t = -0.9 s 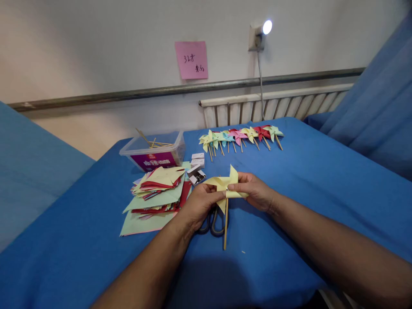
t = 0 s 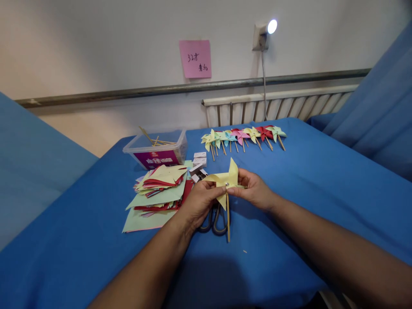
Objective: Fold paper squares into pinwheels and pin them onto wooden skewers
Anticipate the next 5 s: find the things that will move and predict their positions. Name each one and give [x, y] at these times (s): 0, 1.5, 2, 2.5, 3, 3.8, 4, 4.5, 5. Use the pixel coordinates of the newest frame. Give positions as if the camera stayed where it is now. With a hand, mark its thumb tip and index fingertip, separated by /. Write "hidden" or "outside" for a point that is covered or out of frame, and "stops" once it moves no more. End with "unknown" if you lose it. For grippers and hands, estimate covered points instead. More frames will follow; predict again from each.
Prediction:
yellow paper pinwheel on a wooden skewer: [227, 187] [226, 188] [219, 184] [219, 183] [217, 182] [216, 180] [214, 178] [220, 172] [218, 173]
left hand: [231, 189]/[231, 179] [228, 187]/[221, 187] [220, 181]/[223, 178] [220, 180]/[221, 176] [220, 180]/[220, 176] [219, 177]/[219, 173] [215, 174]/[214, 173] [208, 171]/[215, 172] [214, 174]/[214, 173]
right hand: [228, 193]/[225, 178] [225, 193]/[226, 187] [225, 199]/[227, 182] [227, 186]/[231, 182] [230, 182]/[231, 179] [234, 175]/[234, 173] [224, 187]/[225, 189] [219, 194]/[223, 197] [219, 195]/[223, 199]

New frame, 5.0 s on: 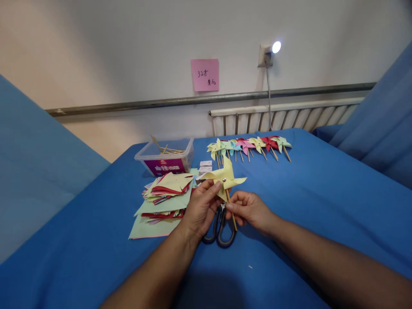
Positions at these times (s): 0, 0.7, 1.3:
yellow paper pinwheel on a wooden skewer: [225, 182] [217, 184] [213, 182]
left hand: [222, 183]/[222, 182] [218, 182]/[217, 182] [214, 180]/[215, 180]

